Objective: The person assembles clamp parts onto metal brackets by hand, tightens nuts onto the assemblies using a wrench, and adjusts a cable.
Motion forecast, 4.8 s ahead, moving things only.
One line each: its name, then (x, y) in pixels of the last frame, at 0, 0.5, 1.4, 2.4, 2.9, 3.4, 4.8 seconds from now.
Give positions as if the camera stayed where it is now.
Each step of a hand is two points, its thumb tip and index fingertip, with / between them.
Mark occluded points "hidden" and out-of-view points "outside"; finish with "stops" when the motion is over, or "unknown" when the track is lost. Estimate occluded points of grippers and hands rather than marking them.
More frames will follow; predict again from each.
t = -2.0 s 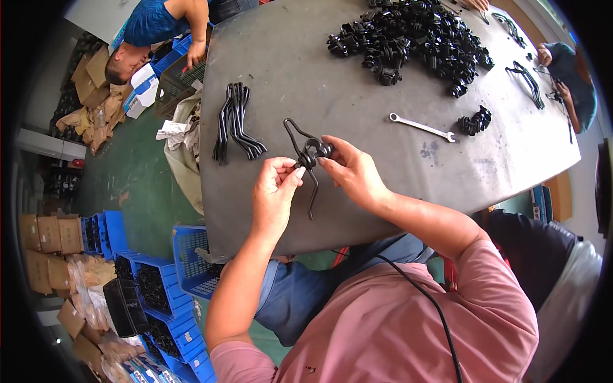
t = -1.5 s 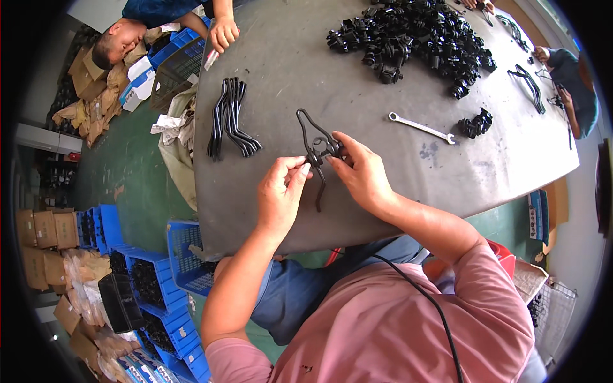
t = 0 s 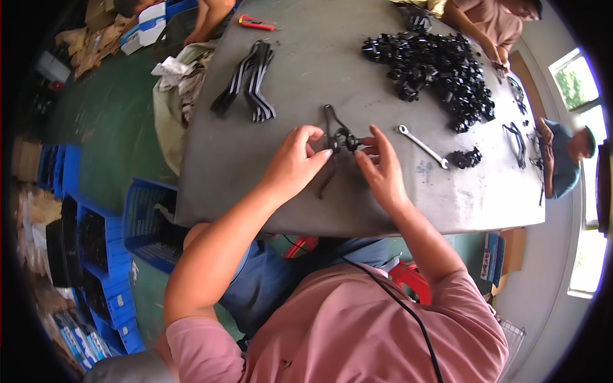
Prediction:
black wire bracket with clamp: (340, 143) (359, 137) (347, 144) stops
silver combination wrench: (423, 146) (423, 146) (427, 150) (347, 100) (335, 103) (369, 114) (355, 104)
left hand: (330, 143)/(322, 145) (344, 135)/(335, 139) (328, 151)/(323, 144) (344, 174)/(333, 120) stops
right hand: (360, 155)/(373, 129) (379, 144)/(377, 136) (435, 165)/(438, 157) (339, 103)/(341, 113) (333, 115)/(339, 124) (352, 121)/(355, 123) (357, 104)/(351, 114)

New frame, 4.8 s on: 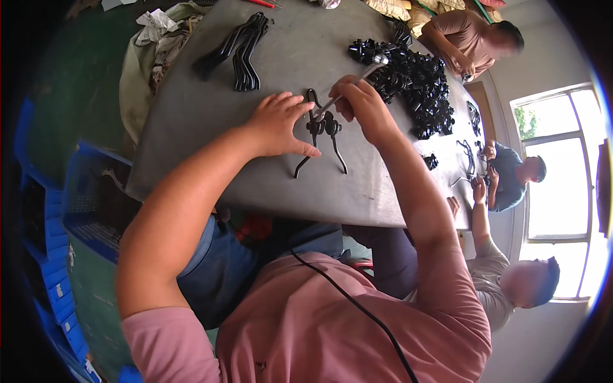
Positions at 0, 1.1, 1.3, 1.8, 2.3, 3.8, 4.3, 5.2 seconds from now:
black wire bracket with clamp: (321, 124) (289, 121) (157, 113) hidden hidden hidden hidden hidden
silver combination wrench: (350, 86) (382, 158) (394, 151) stops
black bent wire bracket: hidden hidden hidden hidden (245, 29) (284, 116) stops
black clamp with bolt: hidden hidden hidden (380, 92) (321, 138) (336, 132) (342, 129) (345, 127)
left hand: (315, 156)/(310, 102) (277, 135)/(273, 106) (150, 137)/(146, 103) (102, 136)/(96, 115) (238, 35)/(230, 29) (329, 129)/(333, 121) stops
right hand: (342, 90)/(333, 99) (371, 160)/(366, 141) (385, 141)/(388, 126) (375, 98)/(380, 95) (333, 128)/(332, 128) (348, 137)/(349, 132) (351, 133)/(351, 130) (356, 127)/(354, 125)

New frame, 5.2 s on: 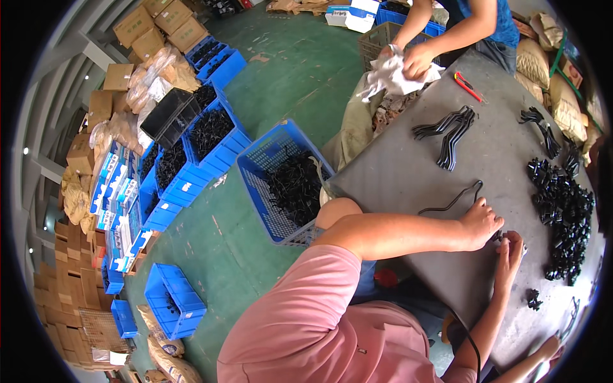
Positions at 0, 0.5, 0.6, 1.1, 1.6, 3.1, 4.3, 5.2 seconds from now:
black bent wire bracket: (462, 202) (462, 202) (462, 202) (462, 202) (462, 202) (455, 204) (469, 237) (466, 235)
black clamp with bolt: (498, 236) (498, 233) (495, 231) (489, 230) (483, 234) (484, 230) (473, 231) (473, 230)
left hand: (487, 231)/(494, 223) (488, 229)/(494, 221) (487, 228)/(493, 221) (483, 225)/(494, 219) (472, 236)/(493, 221) (448, 208)/(450, 191) (461, 235)/(468, 223) (466, 239)/(476, 217)
right hand: (505, 239)/(505, 237) (505, 235)/(504, 234) (503, 235)/(502, 236) (500, 236)/(506, 232) (503, 248)/(508, 245) (485, 239)/(494, 222) (479, 241)/(481, 223) (474, 245)/(483, 226)

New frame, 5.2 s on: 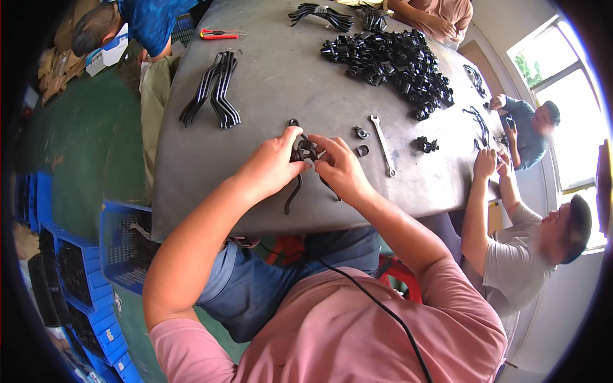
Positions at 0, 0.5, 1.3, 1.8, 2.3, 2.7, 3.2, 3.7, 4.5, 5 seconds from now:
black bent wire bracket: (304, 161) (305, 159) (306, 161) (305, 163) (304, 162) (301, 159) (289, 153) (292, 156) (300, 160) (303, 161)
black clamp with bolt: (306, 151) (303, 149) (300, 149) (297, 150) (296, 150) (302, 151) (289, 145) (289, 143) (298, 148) (300, 149)
black round clamp washer: (362, 133) (362, 133) (329, 151) (312, 152) (307, 153) hidden hidden hidden hidden hidden
black ring sleeve: (362, 150) (363, 150) (363, 150) (363, 150) (363, 150) (363, 150) (360, 150) (342, 158) (304, 150) hidden
small black nut: (356, 128) (356, 128) (356, 128) (356, 128) (356, 128) (356, 128) (356, 128) (356, 128) (356, 128) (343, 133)
left hand: (305, 165)/(298, 139) (304, 166)/(302, 142) (302, 168)/(301, 141) (299, 167)/(297, 139) (302, 166)/(302, 137) (292, 177)/(276, 156) (285, 155)/(267, 149) (281, 145)/(274, 153) (289, 149)/(282, 156) (291, 150)/(284, 157)
right hand: (319, 162)/(313, 139) (358, 152)/(366, 138) (334, 145)/(326, 143) (312, 149)/(313, 146) (303, 146)/(309, 141) (317, 170)/(320, 151) (349, 153)/(361, 141) (340, 163)/(343, 153) (320, 148)/(325, 134) (343, 139)/(346, 132)

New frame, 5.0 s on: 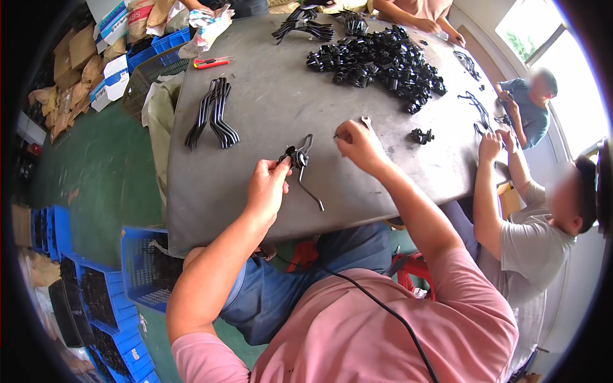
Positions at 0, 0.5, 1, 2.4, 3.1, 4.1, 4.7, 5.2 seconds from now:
black bent wire bracket: (300, 168) (299, 167) (280, 180) (298, 162) (305, 173) (313, 178) (307, 177) (303, 171)
black clamp with bolt: (296, 157) (297, 157) (286, 166) (294, 152) (299, 165) (304, 170) (300, 171) (299, 166)
small black nut: (336, 137) (310, 156) hidden hidden hidden hidden hidden hidden
left hand: (288, 159)/(283, 167) (288, 159)/(282, 167) (273, 173)/(270, 176) (289, 153)/(282, 162) (292, 169)/(281, 175) (301, 173)/(286, 178) (298, 177)/(284, 183) (298, 174)/(282, 173)
right hand: (337, 143)/(339, 135) (313, 163)/(311, 153) (310, 182)/(310, 171) (308, 158)/(307, 149) (309, 162)/(319, 169) (320, 160)/(330, 178) (317, 169)/(322, 168) (315, 155)/(316, 171)

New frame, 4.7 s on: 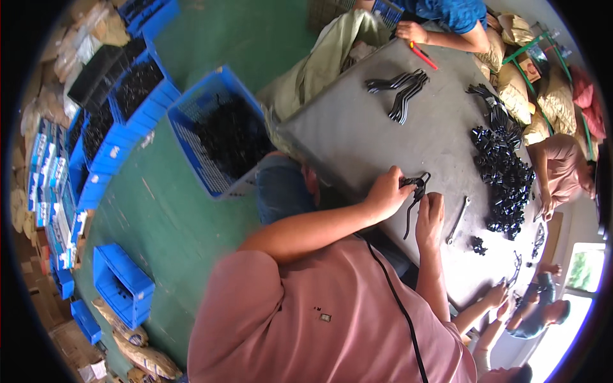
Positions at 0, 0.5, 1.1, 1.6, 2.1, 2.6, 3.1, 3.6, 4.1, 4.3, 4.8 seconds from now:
silver combination wrench: (459, 220) (459, 220) (463, 220) (449, 220) (439, 218) (453, 174) (453, 176) (450, 180) stops
black bent wire bracket: (417, 193) (418, 188) (407, 172) (409, 173) (406, 175) (408, 175) (410, 174) (199, 134) (218, 155) hidden hidden
black clamp with bolt: (417, 186) (420, 183) (408, 168) (410, 169) (408, 171) (411, 171) (411, 170) (199, 131) (219, 154) hidden hidden
black cable: (404, 308) (404, 308) (404, 308) (404, 308) (404, 308) (404, 308) (404, 308) (404, 308) (404, 308) (443, 308) (467, 260)
left hand: (413, 187)/(400, 180) (417, 186)/(409, 175) (397, 179)/(395, 161) (396, 178)/(399, 160) (395, 179)/(397, 159) (397, 179)/(400, 162) (394, 176)/(392, 159) (206, 139)/(197, 139) (226, 153)/(218, 150) (275, 171)/(275, 163) (348, 232)/(349, 223)
right hand: (427, 197)/(428, 199) (433, 188)/(421, 196) (454, 226)/(465, 211) (436, 215)/(433, 211) (425, 207)/(433, 202) (435, 174)/(430, 177) (451, 175)/(452, 178) (435, 240)/(433, 228) (371, 252)/(364, 243) (384, 252)/(378, 245) (431, 244)/(418, 229)

